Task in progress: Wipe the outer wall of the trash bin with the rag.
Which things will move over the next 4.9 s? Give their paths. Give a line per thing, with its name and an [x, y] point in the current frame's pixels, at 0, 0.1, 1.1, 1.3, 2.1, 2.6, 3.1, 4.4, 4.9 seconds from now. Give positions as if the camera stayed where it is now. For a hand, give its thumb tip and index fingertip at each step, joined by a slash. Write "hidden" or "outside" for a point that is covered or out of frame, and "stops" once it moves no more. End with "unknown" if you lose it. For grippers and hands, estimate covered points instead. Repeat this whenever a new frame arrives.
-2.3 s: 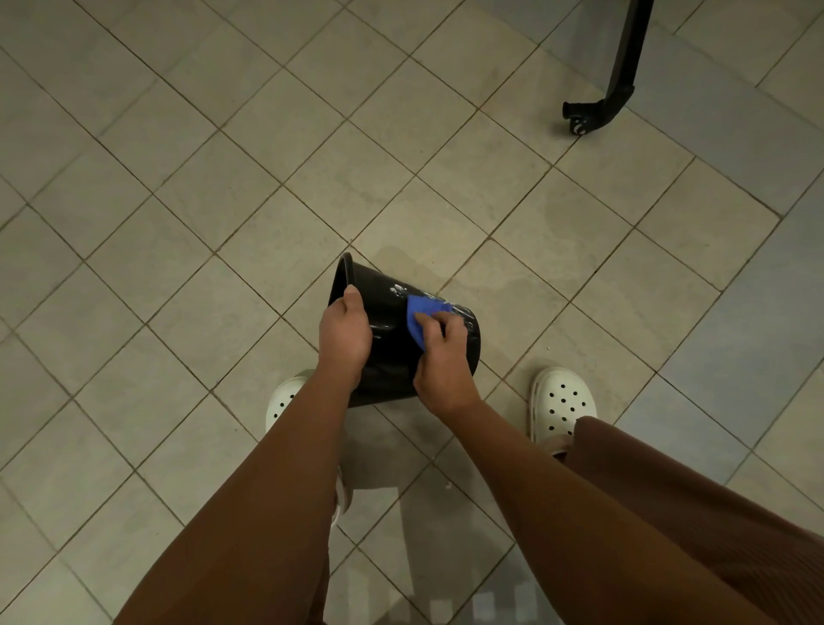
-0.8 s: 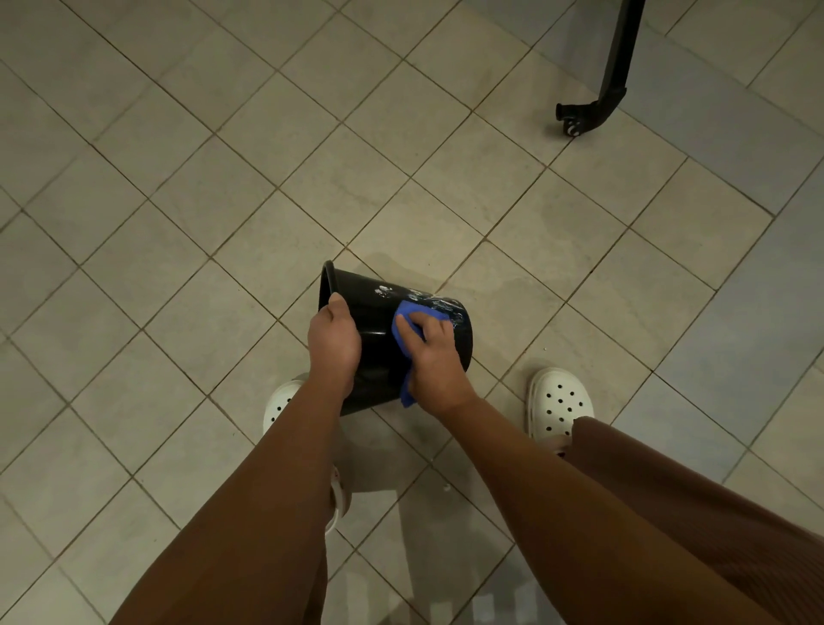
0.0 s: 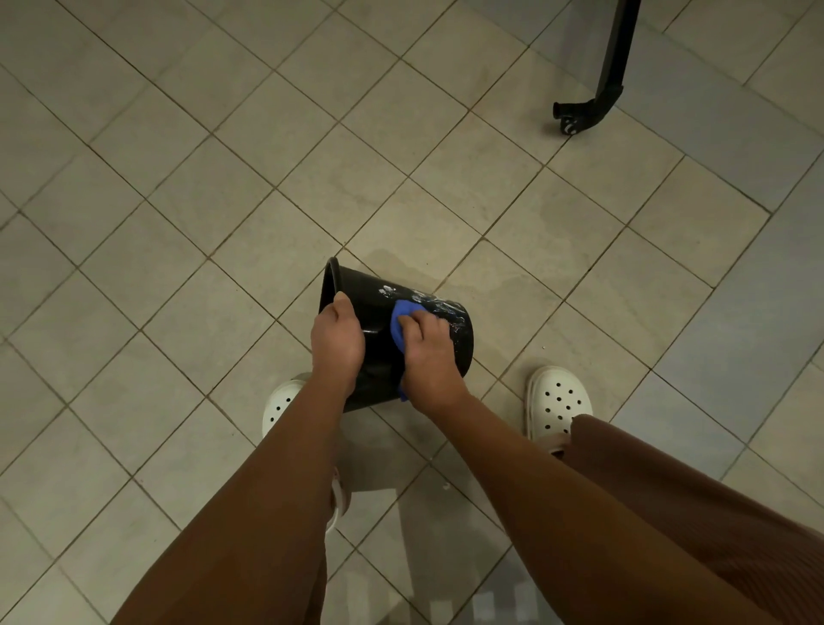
black trash bin: [388, 338] [386, 338] [391, 334] [388, 340] [386, 344] [388, 347] [386, 351] [385, 363] [391, 353]
blue rag: [411, 326] [413, 321] [437, 323] [423, 324] [420, 329] [439, 326] [439, 329] [451, 359] [450, 347]
left hand: [338, 294]/[360, 304] [338, 295]/[359, 306] [344, 292]/[372, 310] [335, 296]/[361, 311] [331, 298]/[347, 307] [331, 299]/[349, 309] [329, 301]/[347, 313] [321, 309]/[338, 320] [335, 305]/[358, 320]
right hand: [404, 366]/[405, 311] [405, 362]/[407, 303] [412, 368]/[428, 307] [405, 364]/[418, 306] [413, 392]/[409, 327] [429, 377]/[431, 310] [426, 370]/[430, 312] [447, 375]/[449, 339] [433, 377]/[451, 324]

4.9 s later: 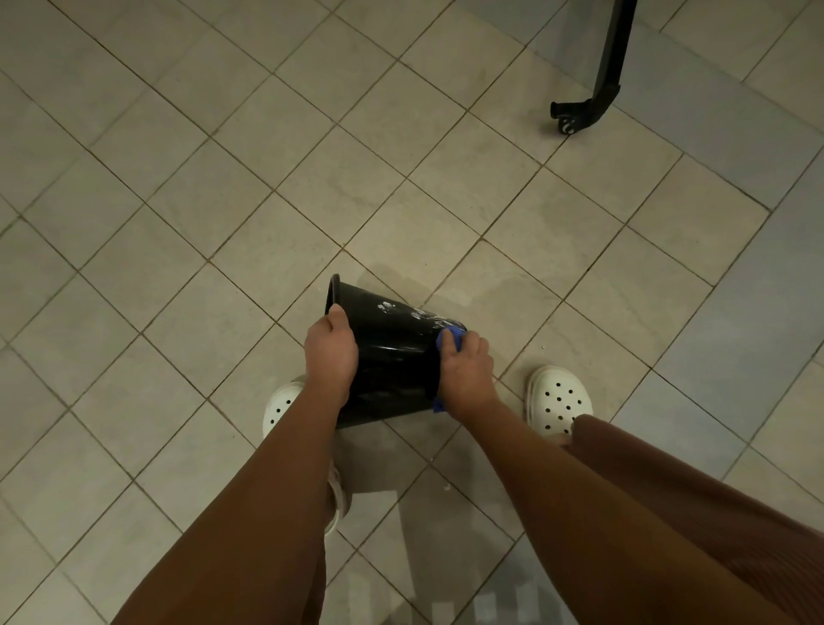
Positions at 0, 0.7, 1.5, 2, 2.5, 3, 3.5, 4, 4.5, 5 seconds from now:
blue rag: [449, 348] [445, 376] [458, 378] [450, 391] [438, 358] [433, 350] [430, 350] [419, 341] [415, 336] [412, 333]
left hand: [333, 306]/[356, 322] [329, 305]/[356, 329] [334, 309]/[354, 321] [327, 304]/[333, 321] [316, 315]/[332, 329] [317, 315]/[333, 334] [316, 312]/[331, 331] [320, 309]/[332, 324] [324, 308]/[336, 324] [331, 305]/[344, 323]
right hand: [432, 377]/[450, 325] [428, 390]/[457, 342] [455, 359]/[458, 340] [455, 382]/[454, 356] [430, 380]/[430, 352] [425, 392]/[425, 339] [422, 393]/[422, 337] [411, 388]/[413, 328] [404, 389]/[409, 322] [405, 389]/[407, 319]

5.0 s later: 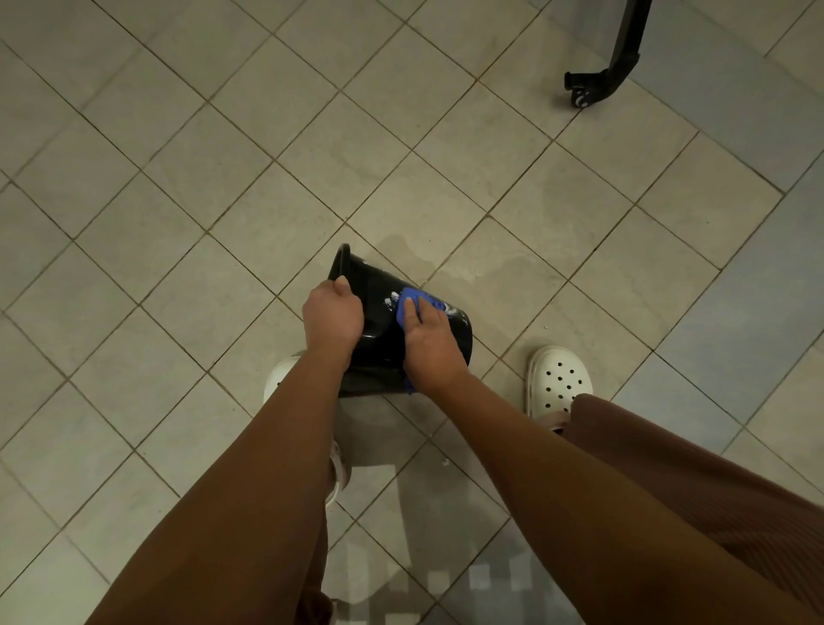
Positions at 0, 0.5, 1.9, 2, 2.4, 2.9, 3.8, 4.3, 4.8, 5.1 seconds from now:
black trash bin: [391, 327] [395, 324] [400, 323] [399, 324] [400, 318] [400, 312] [399, 309] [404, 309] stops
blue rag: [417, 308] [418, 303] [408, 299] [421, 299] [409, 288] [408, 288] [408, 290] [402, 301] [395, 288] [412, 277]
left hand: [336, 277]/[348, 296] [341, 273]/[354, 294] [354, 275]/[366, 298] [360, 275]/[371, 301] [352, 272]/[366, 295] [353, 271]/[372, 284] [348, 269]/[366, 283] [353, 273]/[376, 282] [361, 275]/[383, 287] [367, 277]/[389, 285]
right hand: [408, 364]/[411, 294] [412, 354]/[412, 289] [406, 344]/[409, 276] [417, 350]/[424, 283] [406, 332]/[406, 271] [406, 330]/[403, 271] [399, 339]/[402, 272] [394, 337]/[386, 290] [383, 330]/[378, 284] [397, 315]/[406, 261]

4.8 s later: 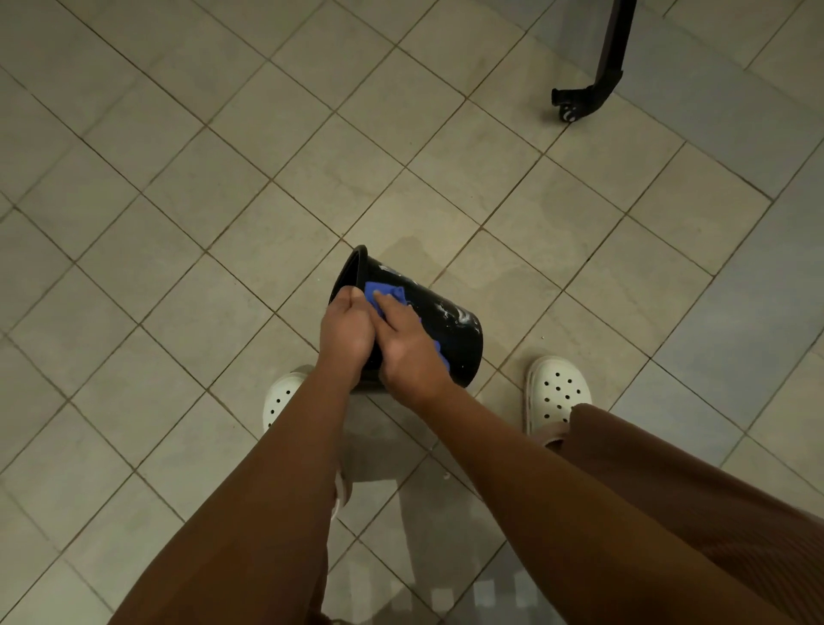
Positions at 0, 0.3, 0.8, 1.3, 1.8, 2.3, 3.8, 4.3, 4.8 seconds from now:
black trash bin: [400, 325] [404, 325] [394, 328] [385, 319] [377, 313] [378, 315] [374, 318] [378, 326] [384, 331]
blue rag: [389, 304] [405, 293] [406, 307] [401, 311] [397, 304] [402, 298] [411, 313] [412, 312] [420, 318]
left hand: [355, 292]/[376, 303] [361, 294]/[382, 301] [343, 284]/[366, 293] [335, 277]/[360, 288] [335, 275]/[356, 288] [341, 276]/[359, 288] [328, 280]/[347, 292] [323, 283]/[345, 293] [331, 284]/[351, 296]
right hand: [377, 346]/[372, 301] [391, 331]/[399, 277] [394, 352]/[398, 296] [391, 357]/[390, 301] [390, 351]/[389, 295] [393, 356]/[396, 285] [401, 362]/[398, 304] [409, 346]/[405, 292] [415, 383]/[405, 329]

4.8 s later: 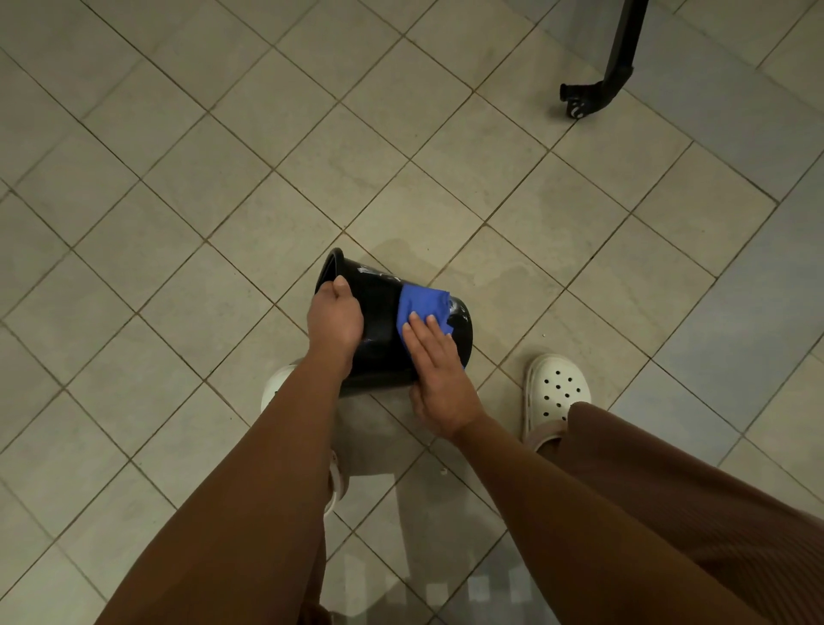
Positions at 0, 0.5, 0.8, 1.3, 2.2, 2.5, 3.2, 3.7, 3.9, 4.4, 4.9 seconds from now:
blue rag: [424, 312] [423, 311] [431, 312] [435, 316] [444, 315] [454, 321] [456, 320] [455, 316] [439, 321] [430, 311] [432, 313]
left hand: [335, 275]/[354, 288] [333, 279]/[352, 292] [331, 279]/[351, 293] [330, 280]/[349, 295] [331, 279]/[347, 295] [331, 279]/[348, 297] [337, 278]/[354, 297] [332, 281]/[350, 301] [326, 283]/[345, 303] [332, 280]/[345, 297] [340, 280]/[351, 296]
right hand: [417, 378]/[409, 324] [420, 372]/[410, 307] [426, 373]/[420, 307] [427, 374]/[427, 308] [419, 371]/[437, 305] [429, 371]/[448, 307] [441, 370]/[454, 305] [432, 365]/[450, 302] [414, 368]/[433, 307] [417, 357]/[424, 300] [413, 358]/[424, 297]

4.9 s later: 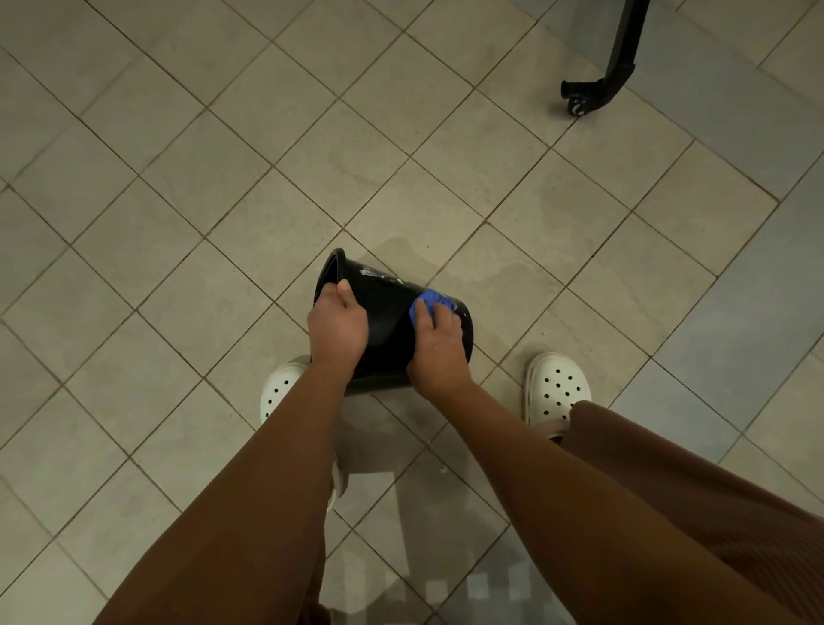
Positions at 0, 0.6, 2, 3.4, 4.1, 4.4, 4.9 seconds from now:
blue rag: [431, 311] [424, 303] [424, 305] [473, 372] [447, 310] [456, 329] [452, 316]
right hand: [412, 356]/[424, 295] [412, 350]/[418, 286] [403, 360]/[417, 292] [482, 362]/[480, 356] [437, 351]/[443, 304] [435, 355]/[453, 313] [419, 353]/[443, 306]

